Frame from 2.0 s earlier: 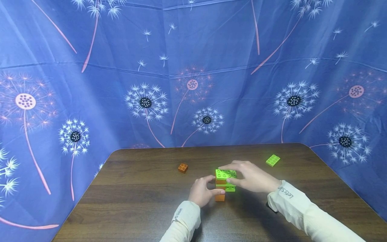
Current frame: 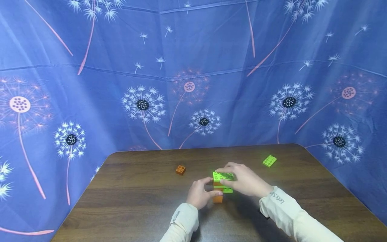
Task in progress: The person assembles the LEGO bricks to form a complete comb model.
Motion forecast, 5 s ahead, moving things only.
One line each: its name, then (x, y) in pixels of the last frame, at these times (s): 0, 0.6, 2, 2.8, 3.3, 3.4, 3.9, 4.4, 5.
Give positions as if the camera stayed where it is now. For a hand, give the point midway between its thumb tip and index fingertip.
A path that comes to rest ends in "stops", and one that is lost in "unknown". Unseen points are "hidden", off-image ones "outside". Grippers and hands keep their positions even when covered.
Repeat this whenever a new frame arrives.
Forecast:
left hand: (223, 188) (223, 188) (210, 184) (190, 168) (185, 171) (185, 171) (183, 175) stops

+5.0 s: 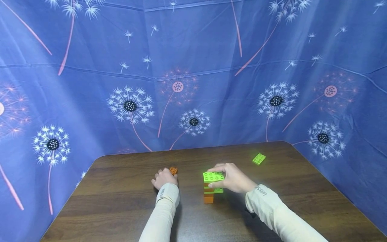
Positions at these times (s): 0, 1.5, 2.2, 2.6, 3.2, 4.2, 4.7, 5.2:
small orange square brick: (174, 171) (196, 163) (208, 172) stops
left hand: (174, 177) (197, 168) (210, 176) (211, 177) (215, 175) stops

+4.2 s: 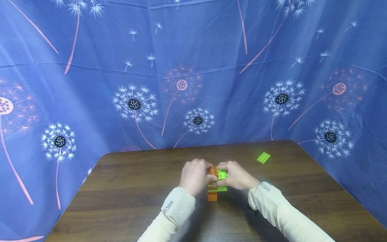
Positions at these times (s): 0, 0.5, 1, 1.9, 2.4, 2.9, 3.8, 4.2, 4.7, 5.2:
lime green rectangular brick: (264, 157) (264, 157) (264, 157) (264, 157) (264, 157) (264, 157) (263, 159) (262, 160) (262, 164) (263, 169)
right hand: (216, 184) (217, 183) (216, 184) (226, 181) (239, 185) (256, 183) (268, 164) (271, 160) (271, 165) (268, 171)

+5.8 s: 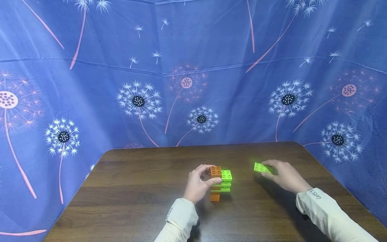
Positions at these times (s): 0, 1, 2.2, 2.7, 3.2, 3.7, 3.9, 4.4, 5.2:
lime green rectangular brick: (262, 168) (242, 164) (222, 168) (222, 168) (222, 169) (221, 169) (221, 169) (222, 170) (221, 160)
orange and green brick comb model: (219, 187) (219, 187) (219, 186) (219, 187) (219, 186) (219, 186) (219, 186) (219, 186) (218, 176)
left hand: (223, 175) (223, 175) (223, 175) (223, 176) (223, 176) (223, 175) (223, 176) (223, 176) (222, 166)
right hand: (266, 170) (243, 166) (222, 170) (221, 171) (221, 172) (221, 172) (221, 172) (222, 173) (222, 162)

